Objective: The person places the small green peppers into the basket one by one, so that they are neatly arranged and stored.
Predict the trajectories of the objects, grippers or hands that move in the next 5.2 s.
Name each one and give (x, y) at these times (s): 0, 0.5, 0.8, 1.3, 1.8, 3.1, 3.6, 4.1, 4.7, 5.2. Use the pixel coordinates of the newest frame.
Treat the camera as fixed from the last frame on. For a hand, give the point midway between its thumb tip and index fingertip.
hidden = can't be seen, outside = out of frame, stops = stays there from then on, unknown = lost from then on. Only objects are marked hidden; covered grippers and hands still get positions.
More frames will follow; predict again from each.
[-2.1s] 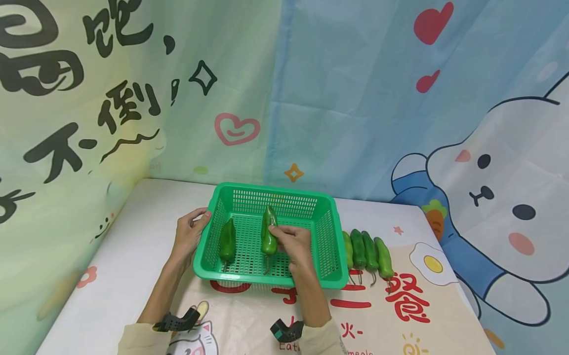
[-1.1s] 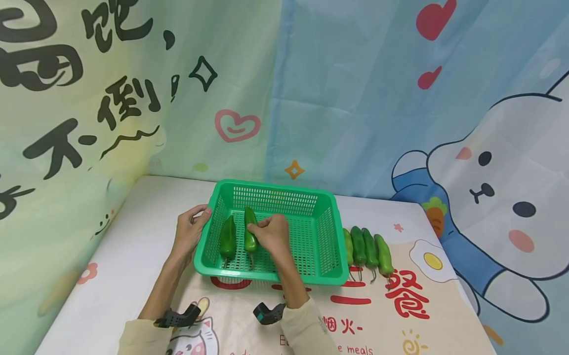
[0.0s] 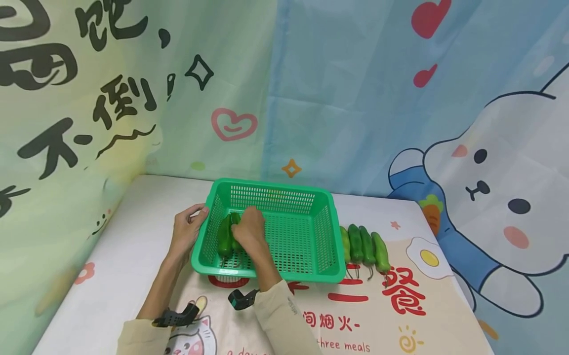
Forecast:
right hand: (246, 223) (242, 230) (244, 230) (246, 232) (250, 232) (289, 215) (309, 213) (333, 210) (361, 215) (382, 226)

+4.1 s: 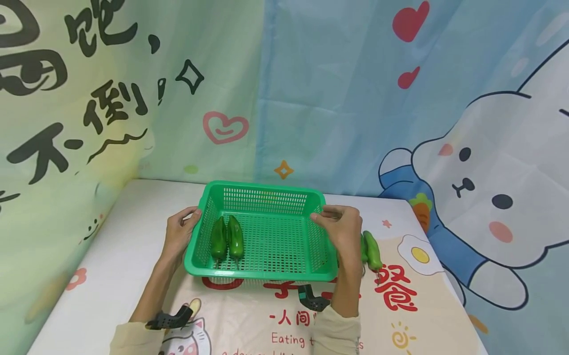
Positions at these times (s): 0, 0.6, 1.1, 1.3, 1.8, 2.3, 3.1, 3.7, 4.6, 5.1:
right hand: (324, 210) (352, 214) (372, 224) (376, 229) (381, 236) (380, 240) (381, 242) (386, 244) stops

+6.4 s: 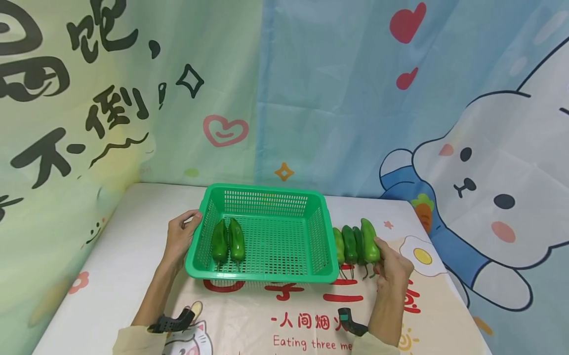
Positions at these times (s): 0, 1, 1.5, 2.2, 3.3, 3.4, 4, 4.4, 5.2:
light green pepper: (370, 242) (358, 235) (352, 233) (336, 226) (318, 222) (316, 222) (304, 222) (296, 223) (278, 225)
right hand: (382, 238) (372, 230) (367, 227) (349, 222) (331, 218) (329, 219) (317, 219) (309, 219) (290, 220)

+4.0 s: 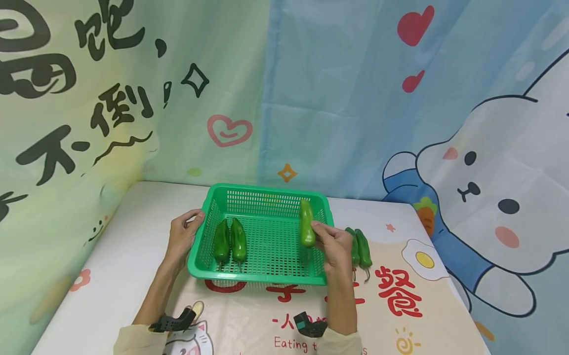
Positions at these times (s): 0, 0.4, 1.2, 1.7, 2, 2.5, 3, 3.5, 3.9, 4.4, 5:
light green pepper: (307, 224) (299, 225) (280, 226) (270, 227) (264, 227) (255, 227) (251, 230) (250, 233) (249, 236) (251, 239) (255, 240)
right hand: (320, 221) (312, 221) (293, 222) (282, 223) (277, 221) (266, 221) (265, 222) (265, 226) (264, 229) stops

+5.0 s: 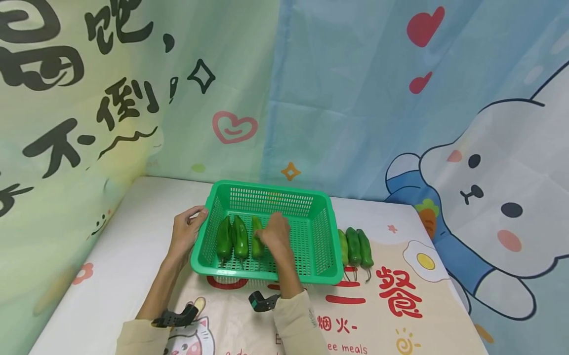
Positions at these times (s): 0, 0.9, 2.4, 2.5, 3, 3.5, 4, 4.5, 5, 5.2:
right hand: (268, 230) (288, 227) (326, 221) (330, 221) (352, 221) (369, 228) (379, 237) (378, 244) stops

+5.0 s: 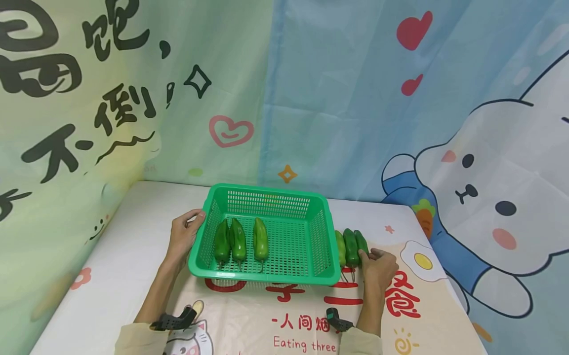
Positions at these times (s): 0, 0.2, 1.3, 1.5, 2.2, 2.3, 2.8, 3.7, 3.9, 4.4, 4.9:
dark green pepper: (362, 245) (362, 245) (365, 247) (366, 249) (367, 250) (367, 248) (368, 240) (349, 227) (345, 224) (331, 220) (318, 217)
right hand: (373, 247) (373, 247) (378, 248) (380, 249) (382, 251) (382, 249) (383, 242) (368, 230) (363, 228) (349, 223) (335, 220)

